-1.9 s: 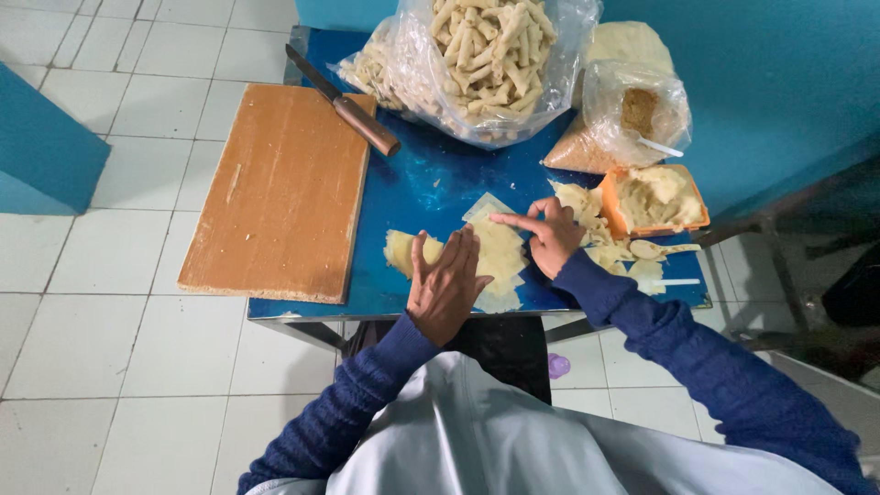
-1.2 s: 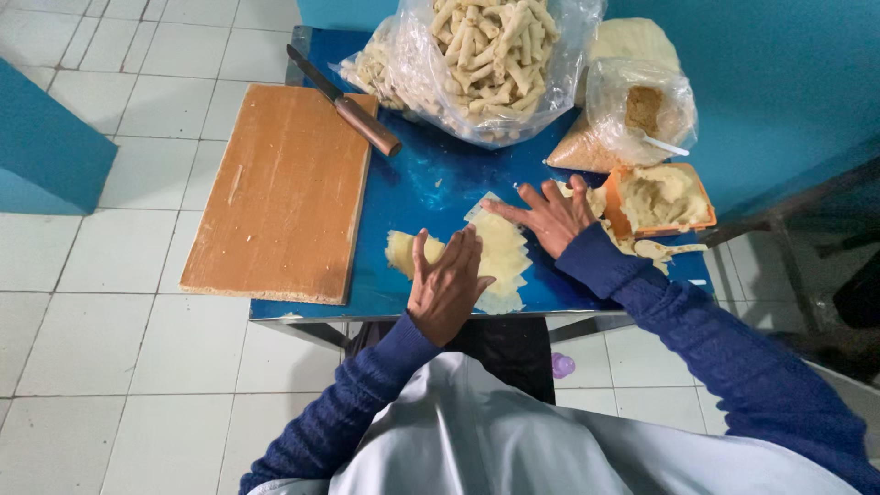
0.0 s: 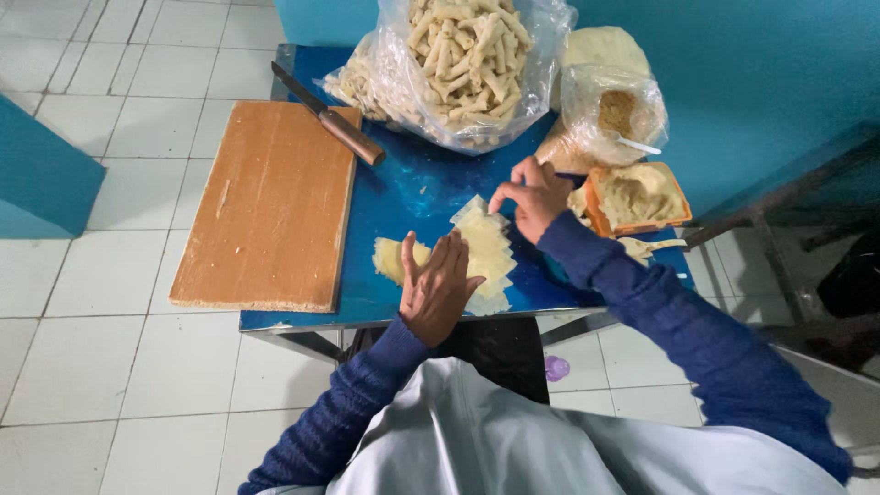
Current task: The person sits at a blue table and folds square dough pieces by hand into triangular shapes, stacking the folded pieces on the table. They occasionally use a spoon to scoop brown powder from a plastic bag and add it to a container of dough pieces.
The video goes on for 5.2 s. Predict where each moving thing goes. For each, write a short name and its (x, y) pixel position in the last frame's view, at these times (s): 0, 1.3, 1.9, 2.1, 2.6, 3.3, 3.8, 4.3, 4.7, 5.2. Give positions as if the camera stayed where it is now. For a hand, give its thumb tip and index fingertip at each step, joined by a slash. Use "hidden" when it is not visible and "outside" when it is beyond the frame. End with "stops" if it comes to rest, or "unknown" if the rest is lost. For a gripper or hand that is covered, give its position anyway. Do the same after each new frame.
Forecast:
white plastic spoon: (635, 144) (635, 144) (635, 144) (632, 142) (624, 136) (624, 146) (622, 150) (641, 138) (556, 245) (503, 306)
torn thin dough piece: (474, 209) (501, 199) (506, 208) stops
left hand: (480, 279)/(462, 240) (465, 221)/(480, 205) (467, 211)/(476, 203) (469, 200)/(479, 195) (472, 194)/(479, 173) (461, 306)/(446, 291) (453, 302)/(453, 288) (448, 299)/(449, 288) (452, 296)/(449, 290) (455, 302)/(451, 291)
right hand: (513, 201)/(480, 203) (532, 197)/(505, 175) (552, 221)/(510, 205) (621, 143)/(601, 134) (638, 128)/(634, 127) (631, 140)/(630, 132) (630, 143)/(627, 135) (664, 146)/(659, 136) (600, 262)/(587, 251) (551, 330)/(536, 315)

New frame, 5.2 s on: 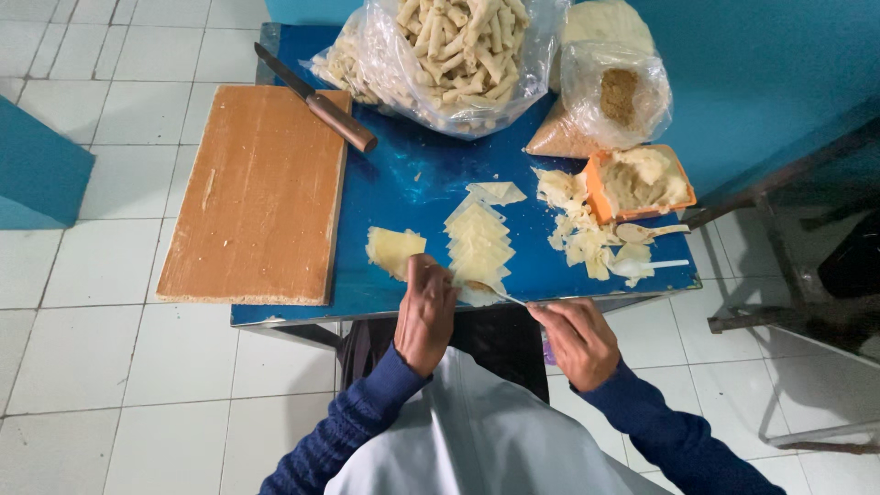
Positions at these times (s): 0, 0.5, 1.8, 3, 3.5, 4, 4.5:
white plastic spoon: (500, 294) (504, 291) (640, 130) stops
left hand: (452, 290)/(448, 279) (456, 289)/(451, 285) (467, 306)/(468, 287) (468, 302)/(472, 283) (469, 303)/(474, 286) (466, 278)/(469, 274) (471, 284)/(469, 280)
right hand: (550, 317)/(534, 303) (560, 312)/(546, 298) (514, 309)/(513, 292) (503, 296)/(504, 278) (485, 306)/(484, 286) (488, 280)/(488, 270) (486, 288)/(481, 278)

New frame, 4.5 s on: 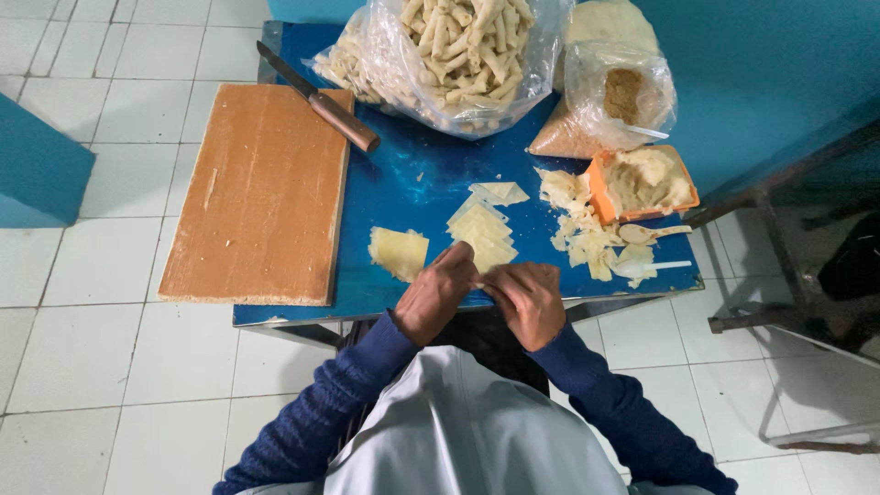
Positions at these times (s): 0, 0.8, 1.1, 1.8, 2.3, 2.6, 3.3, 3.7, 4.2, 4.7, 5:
square dough wrapper: (478, 283) (478, 277) (478, 276) (482, 275) (477, 257) (477, 246) hidden hidden hidden hidden hidden
left hand: (472, 284)/(471, 280) (470, 273)/(470, 269) (466, 285)/(474, 266) (463, 317)/(476, 287) (488, 321)/(485, 279) (489, 322)/(487, 276) (493, 320)/(499, 274) (479, 301)/(473, 267) (457, 272)/(447, 264) (455, 275)/(453, 264) (452, 277)/(454, 266)
right hand: (488, 288)/(483, 278) (486, 278)/(488, 271) (500, 293)/(488, 273) (510, 274)/(486, 242) (486, 256)/(468, 224) (486, 243)/(476, 207) (608, 11)/outside (642, 119)/(646, 116) (652, 121)/(652, 122) (662, 117)/(659, 120) (668, 136)/(673, 138)

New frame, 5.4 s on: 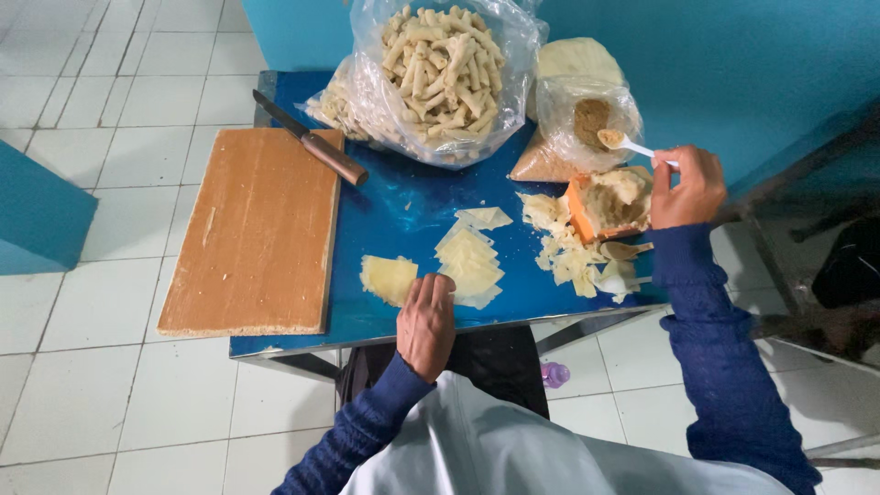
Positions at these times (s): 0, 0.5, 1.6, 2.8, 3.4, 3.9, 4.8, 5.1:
white plastic spoon: (634, 147) (633, 151) (497, 296) (610, 151) stops
left hand: (449, 295)/(450, 290) (446, 295)/(444, 293) (447, 298)/(444, 299) (451, 297)/(452, 286) (469, 298)/(462, 273) (460, 290)/(464, 287) (464, 287)/(461, 284) (458, 291)/(461, 278)
right hand: (659, 157)/(660, 161) (657, 156)/(664, 156) (536, 308)/(526, 308) (505, 294)/(509, 289) (497, 303)/(492, 291) (485, 279)/(486, 274) (480, 285)/(478, 279) (496, 302)/(480, 281)

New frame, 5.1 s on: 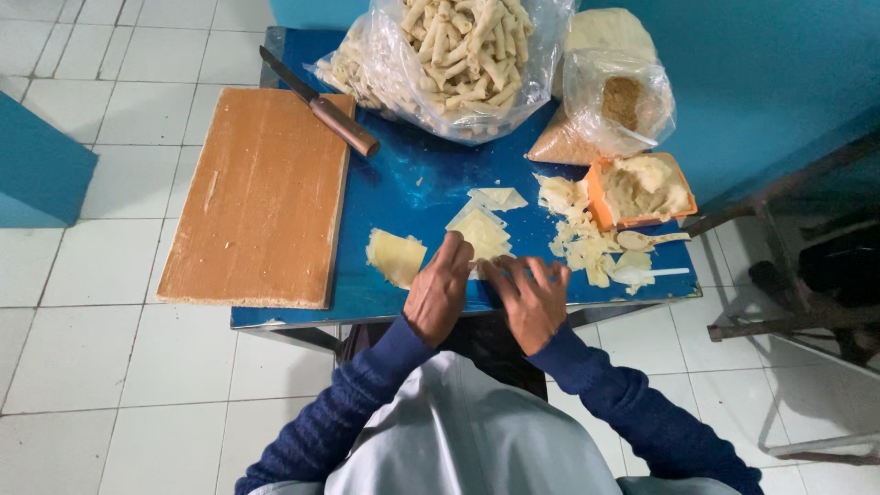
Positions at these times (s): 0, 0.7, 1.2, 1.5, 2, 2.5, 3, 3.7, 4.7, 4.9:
white plastic spoon: (637, 135) (637, 135) (637, 135) (634, 135) (631, 134) (629, 136) (643, 131) (506, 253) (659, 97) (628, 127)
square dough wrapper: (478, 267) (478, 245) (508, 67) hidden hidden hidden hidden hidden hidden hidden
left hand: (464, 271)/(468, 258) (481, 305)/(477, 268) (488, 308)/(492, 268) (488, 309)/(493, 271) (469, 290)/(465, 267) (456, 272)/(447, 264) (457, 269)/(454, 266) (457, 266)/(447, 253) (466, 271)/(459, 256) (466, 275)/(461, 258)
right hand: (502, 285)/(486, 262) (490, 246)/(470, 212) (508, 67)/(518, 26) (603, 13)/(591, 2) (634, 130)/(635, 129) (641, 126)/(642, 126) (680, 150)/(676, 142) (540, 253)/(536, 248) (683, 121)/(681, 112) (572, 204)/(563, 196)

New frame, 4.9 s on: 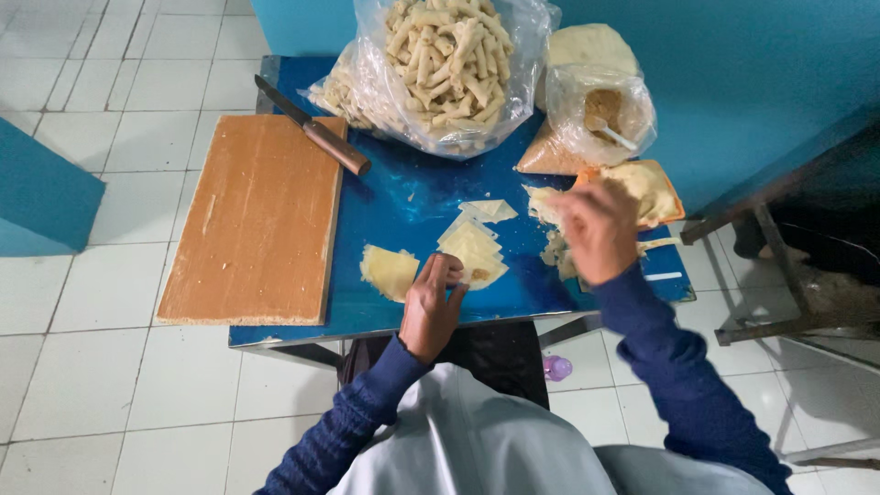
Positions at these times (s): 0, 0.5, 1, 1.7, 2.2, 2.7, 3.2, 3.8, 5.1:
square dough wrapper: (478, 272) (478, 274) (480, 274) (476, 272) (472, 260) (473, 268) (473, 264) (473, 261) (491, 131)
left hand: (463, 287)/(457, 270) (470, 294)/(466, 269) (471, 294)/(468, 267) (476, 300)/(470, 268) (459, 270)/(463, 268) (466, 283)/(465, 271) (469, 268)/(469, 264) (464, 269)/(465, 257) (483, 307)/(482, 269)
right hand: (564, 213)/(555, 206) (505, 274)/(505, 267) (501, 273)/(498, 262) (494, 277)/(491, 273) (481, 261)/(477, 254) (485, 275)/(479, 263) (479, 268)/(477, 261) (481, 265)/(481, 257) (482, 124)/(477, 92)

